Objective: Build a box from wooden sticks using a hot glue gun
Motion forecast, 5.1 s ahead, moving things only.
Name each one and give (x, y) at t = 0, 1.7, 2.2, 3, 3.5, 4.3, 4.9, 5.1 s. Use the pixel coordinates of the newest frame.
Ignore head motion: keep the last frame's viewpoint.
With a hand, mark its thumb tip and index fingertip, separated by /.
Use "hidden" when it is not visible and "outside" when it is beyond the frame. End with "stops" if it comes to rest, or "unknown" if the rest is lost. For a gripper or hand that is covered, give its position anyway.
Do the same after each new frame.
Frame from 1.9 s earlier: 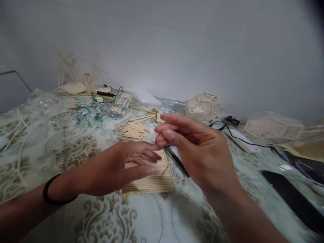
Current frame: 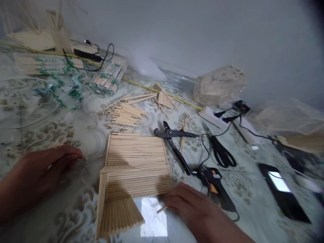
wooden stick box: (133, 182) (126, 178) (127, 180) (128, 178) stops
black hot glue gun: (214, 182) hidden (165, 189) (134, 187) (134, 187) (140, 188) (147, 186) (151, 186)
left hand: (71, 156)/(78, 158) (101, 192)/(112, 168) (99, 192)/(112, 168) (101, 187)/(114, 165) (100, 185)/(113, 166) (97, 185)/(111, 168) stops

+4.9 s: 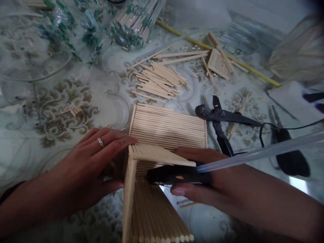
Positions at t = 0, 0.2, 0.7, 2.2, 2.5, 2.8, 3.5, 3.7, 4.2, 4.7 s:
wooden stick box: (158, 163) (159, 163) (158, 165) (159, 160) (157, 158) (159, 155) (154, 160) (156, 161) stops
black hot glue gun: (178, 175) (182, 175) (189, 177) (208, 148) (203, 148) stops
short wooden stick: (187, 205) (187, 205) (187, 205) (187, 205) (191, 207) (204, 207) (147, 175) (144, 174) (142, 175) (141, 177)
left hand: (118, 160)/(134, 146) (117, 160)/(133, 147) (118, 161)/(133, 147) (126, 168)/(134, 144) (125, 169)/(134, 144) (124, 168)/(134, 143) (118, 166)/(135, 142) (118, 164)/(135, 142) (117, 164)/(135, 144) (115, 162)/(134, 146)
right hand: (163, 186)/(154, 172) (169, 188)/(169, 180) (179, 184)/(181, 183) (222, 169)/(220, 170) (210, 208)/(198, 206) (213, 205)/(206, 210) (162, 169)/(151, 179) (159, 169)/(147, 175) (155, 171)/(147, 182) (166, 175)/(141, 179)

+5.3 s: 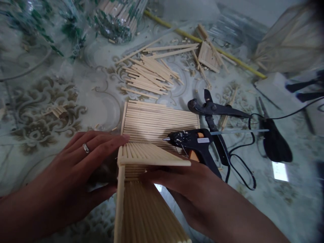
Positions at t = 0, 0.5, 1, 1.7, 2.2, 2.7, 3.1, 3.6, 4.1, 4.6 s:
left hand: (112, 167)/(127, 146) (109, 167)/(127, 147) (119, 175)/(127, 149) (112, 167)/(127, 147) (109, 164)/(127, 146) (113, 166)/(129, 148) (109, 164)/(127, 147) (106, 160)/(127, 148) (109, 162)/(130, 145) (107, 164)/(128, 146)
right hand: (162, 179)/(134, 185) (151, 185)/(132, 195) (145, 197)/(126, 197) (156, 190)/(142, 193) (147, 193)/(124, 179) (148, 194)/(125, 182) (151, 187)/(141, 190) (154, 183)/(132, 187) (136, 187)/(116, 174) (132, 193)/(113, 180)

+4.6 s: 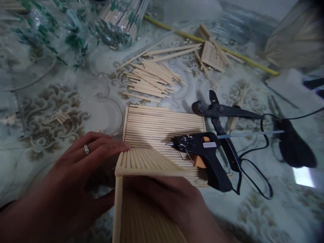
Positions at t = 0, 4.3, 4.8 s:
right hand: (134, 200)/(115, 187) (165, 176)/(158, 177) (162, 177)/(143, 175)

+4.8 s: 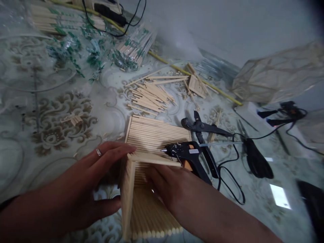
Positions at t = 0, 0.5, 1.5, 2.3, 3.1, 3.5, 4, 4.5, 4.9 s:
wooden stick box: (149, 169) (150, 169) (161, 183) (160, 181) (147, 175) (146, 191) hidden hidden hidden
black hot glue gun: (189, 153) (189, 153) (189, 153) (201, 139) outside outside hidden hidden hidden
left hand: (121, 191)/(135, 152) (123, 190)/(135, 148) (140, 221)/(146, 147) (122, 196)/(134, 157) unknown
right hand: (157, 179)/(140, 177) (196, 220)/(198, 236) (252, 204)/(249, 195) (199, 171)/(196, 165) unknown

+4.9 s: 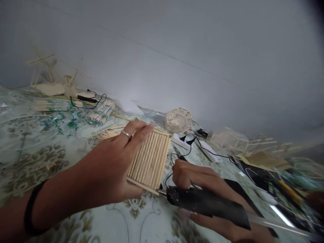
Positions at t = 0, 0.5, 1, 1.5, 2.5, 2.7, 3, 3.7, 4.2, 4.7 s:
wooden stick box: (150, 161) (150, 161) (150, 162) (150, 163) (150, 166) (150, 166) (150, 166) (150, 169) stops
black hot glue gun: (207, 204) (205, 203) (206, 199) (207, 197) (209, 190) (209, 188) (209, 186) (210, 182) (211, 181) (212, 179)
left hand: (134, 177)/(153, 127) (139, 178)/(155, 128) (135, 177)/(154, 129) (133, 177)/(153, 129) (134, 180)/(153, 132) (133, 180)/(153, 132) (132, 179)/(153, 133) (134, 180)/(155, 136) stops
right hand: (178, 212)/(194, 204) (178, 211)/(195, 209) (177, 206)/(197, 205) (176, 203)/(196, 201) (174, 192)/(194, 194) (175, 190)/(196, 195) (176, 188)/(195, 193) (178, 184)/(194, 192) (179, 184)/(194, 188) (179, 180)/(194, 184)

